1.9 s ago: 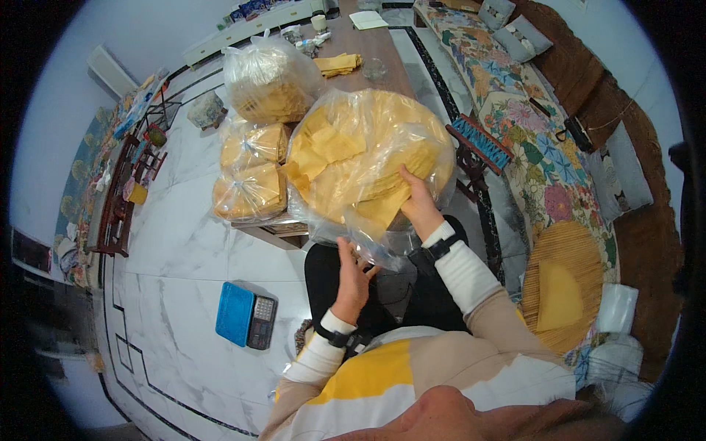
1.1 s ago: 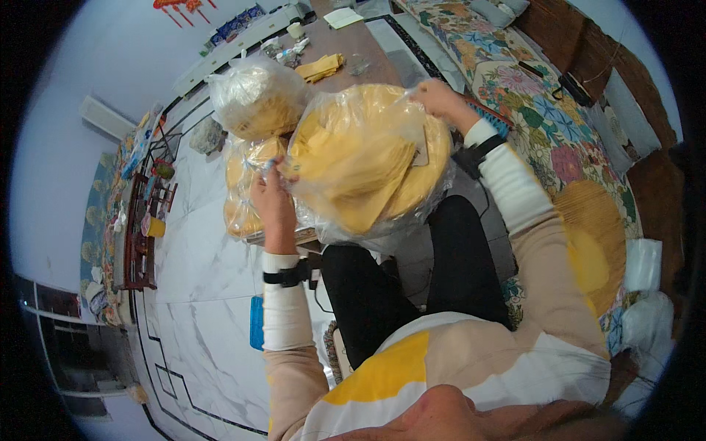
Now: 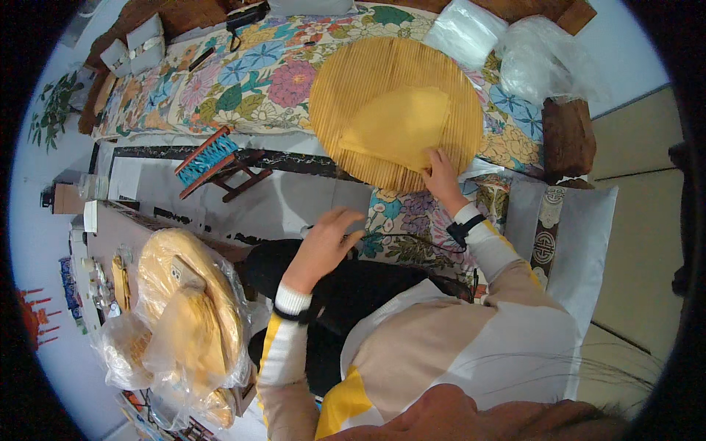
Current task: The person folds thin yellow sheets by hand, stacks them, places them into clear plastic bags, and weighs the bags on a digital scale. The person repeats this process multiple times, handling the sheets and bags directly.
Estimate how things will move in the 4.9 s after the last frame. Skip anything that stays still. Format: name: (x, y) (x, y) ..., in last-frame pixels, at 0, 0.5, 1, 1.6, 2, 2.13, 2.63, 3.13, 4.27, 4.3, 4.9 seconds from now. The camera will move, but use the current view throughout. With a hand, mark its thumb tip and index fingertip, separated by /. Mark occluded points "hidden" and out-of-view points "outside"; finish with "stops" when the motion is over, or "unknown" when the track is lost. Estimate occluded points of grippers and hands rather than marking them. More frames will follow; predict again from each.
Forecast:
left hand: (357, 231)/(355, 216) (405, 162)/(409, 145) (404, 145)/(401, 139) (405, 150)/(403, 142) (400, 139)/(393, 137) (401, 137)/(394, 136) (406, 151)/(403, 136) (403, 142)/(398, 139) stops
right hand: (424, 168)/(428, 152) (429, 159)/(430, 152) (431, 179)/(429, 168) (431, 160)/(431, 156) (427, 168)/(429, 153) (426, 177)/(424, 162) (427, 147)/(424, 137) (428, 146)/(428, 136) (426, 145)/(425, 149) (426, 143)/(425, 147) (422, 139)/(420, 139)

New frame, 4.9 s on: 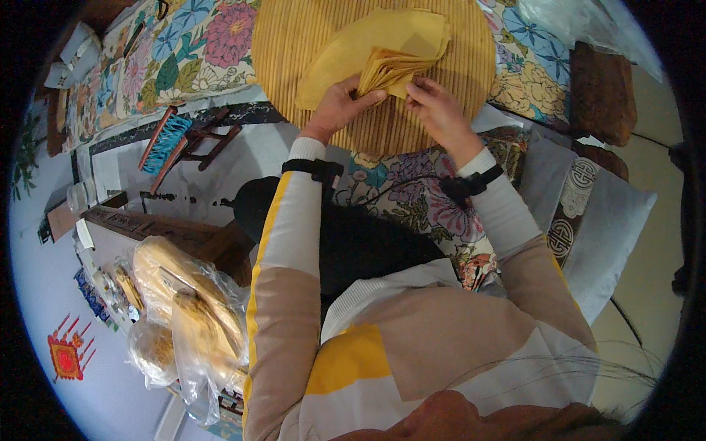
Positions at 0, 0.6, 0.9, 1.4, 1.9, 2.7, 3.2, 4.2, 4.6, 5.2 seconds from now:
stack of folded yellow sheets: (381, 55) (381, 58) (379, 57) (312, 111) (345, 171) (336, 180) (206, 261) (258, 359) (240, 402) (276, 378)
left hand: (380, 90)/(378, 82) (384, 86)/(381, 78) (376, 88)/(371, 69) (168, 178)/(158, 178) (337, 168)/(332, 131) (328, 172)/(356, 153) unknown
right hand: (410, 83)/(407, 82) (414, 94)/(406, 90) (413, 87)/(427, 50) (354, 95)/(355, 48) (360, 184)/(342, 157) (369, 232)/(340, 185) (287, 295)/(242, 297) (225, 356)/(218, 338) (235, 410)/(219, 393) (294, 407)/(283, 421)

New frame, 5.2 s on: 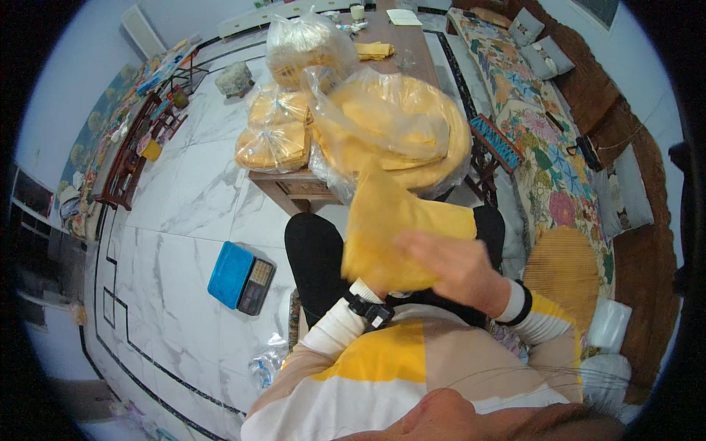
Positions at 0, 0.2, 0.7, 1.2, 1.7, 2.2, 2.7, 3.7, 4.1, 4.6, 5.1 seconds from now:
clear plastic bag with yellow sheets: (377, 127) (377, 127) (377, 127) (377, 127) (365, 146) (379, 140) (384, 135) (382, 128) (376, 128) (379, 127) (385, 132)
stack of folded yellow sheets: (399, 232) (389, 252) (394, 242) (481, 186) (381, 103) (378, 135) (375, 140) (384, 127) (371, 140) (371, 145) (379, 151)
left hand: (366, 220)/(394, 210) (357, 222)/(390, 200) (409, 233)/(427, 207) (333, 103)/(294, 100) (305, 90)/(321, 100) (339, 79)/(347, 106) (331, 76)/(339, 89) (351, 77)/(360, 89) (348, 78)/(353, 76) (343, 79)/(351, 78) (347, 85)/(353, 80)
right hand: (429, 262)/(408, 243) (398, 298)/(377, 279) (411, 262)/(435, 204) (475, 209)/(487, 177) (391, 125)/(391, 96) (385, 158)/(383, 153) (405, 142)/(380, 120) (406, 137)/(400, 122) (379, 154)/(383, 125) (363, 161)/(362, 135) (375, 168)/(370, 150)

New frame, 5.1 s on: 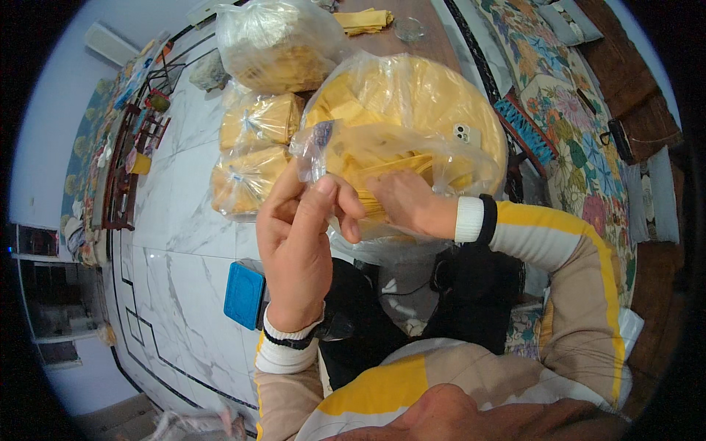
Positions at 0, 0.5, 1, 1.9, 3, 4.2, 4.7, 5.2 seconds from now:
clear plastic bag with yellow sheets: (397, 182) (386, 177) (399, 190) (402, 225) (399, 201) (393, 227) (405, 238) (412, 232)
stack of folded yellow sheets: (388, 187) (378, 187) (400, 195) (416, 237) (394, 176) (409, 287) (417, 319) (410, 322)
left hand: (321, 176)/(334, 143) (308, 180)/(315, 141) (276, 191)/(323, 166) (396, 160)/(411, 172) (374, 226)/(376, 194) (414, 323)/(387, 281) (403, 352)/(399, 311) (390, 325)/(390, 319)
right hand: (386, 213)/(377, 187) (387, 196)/(377, 164) (421, 216)/(408, 190) (431, 241)/(423, 226) (414, 195)/(396, 165) (436, 302)/(421, 270) (440, 318)/(428, 305) (435, 321)/(419, 308)

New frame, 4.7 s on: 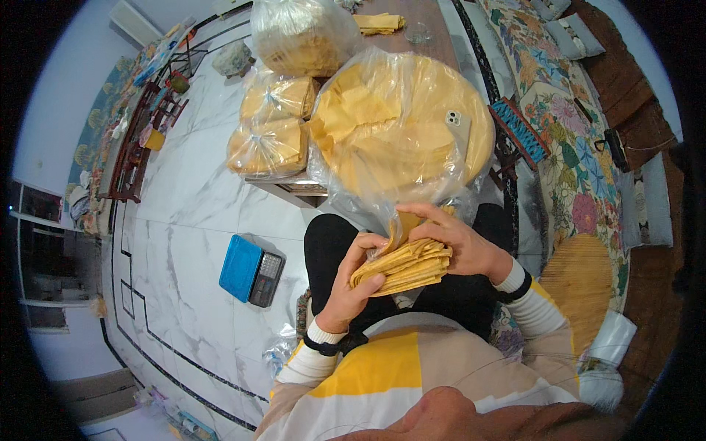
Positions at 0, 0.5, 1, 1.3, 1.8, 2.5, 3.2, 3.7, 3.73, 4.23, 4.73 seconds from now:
clear plastic bag with yellow sheets: (395, 187) (399, 187) (394, 183) (386, 192) (399, 182) (400, 164) (400, 158) (428, 156) (428, 154) (436, 166) (295, 183)
stack of folded yellow sheets: (403, 265) (396, 274) (395, 268) (411, 267) (521, 183) (392, 160) (393, 150) (438, 153) (438, 153) (453, 173) (331, 160)
left hand: (386, 280)/(385, 246) (376, 259)/(377, 256) (356, 216)/(362, 230) (306, 193)/(324, 198) (335, 189)/(352, 180) (322, 152)/(337, 132) (333, 111)/(359, 116) (405, 93)/(414, 112) (421, 98)/(424, 119) (459, 100)/(466, 109) (85, 141)/(136, 105)
right hand: (423, 261)/(412, 241) (420, 272)/(405, 253) (420, 274)/(402, 255) (428, 280)/(420, 260) (519, 199)/(526, 174) (414, 156)/(387, 142) (402, 151)/(403, 137) (510, 136)/(513, 125) (504, 134)/(507, 121) (501, 174)/(498, 152) (525, 200)/(519, 192)

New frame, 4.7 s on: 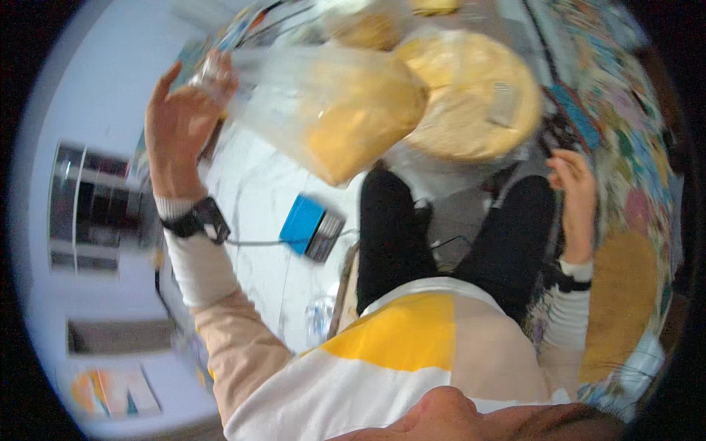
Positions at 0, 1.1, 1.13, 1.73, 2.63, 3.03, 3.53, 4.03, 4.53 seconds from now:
clear plastic bag with yellow sheets: (336, 110) (288, 221) stops
stack of folded yellow sheets: (370, 99) (293, 216) stops
left hand: (178, 75)/(219, 56) (255, 216)/(259, 217) (254, 216)/(259, 217) (239, 271)/(232, 264) (243, 233)/(239, 230) (269, 234)/(257, 213) (263, 235)/(263, 235) (249, 241)/(259, 240) (253, 228)/(256, 227)
right hand: (560, 159)/(555, 152) (510, 192)/(508, 192) (506, 192)/(505, 192) (501, 193)/(496, 192) (511, 199)/(507, 204) (503, 203)/(500, 206) (496, 199)/(492, 203) (409, 180)/(405, 183) (388, 207)/(385, 213)

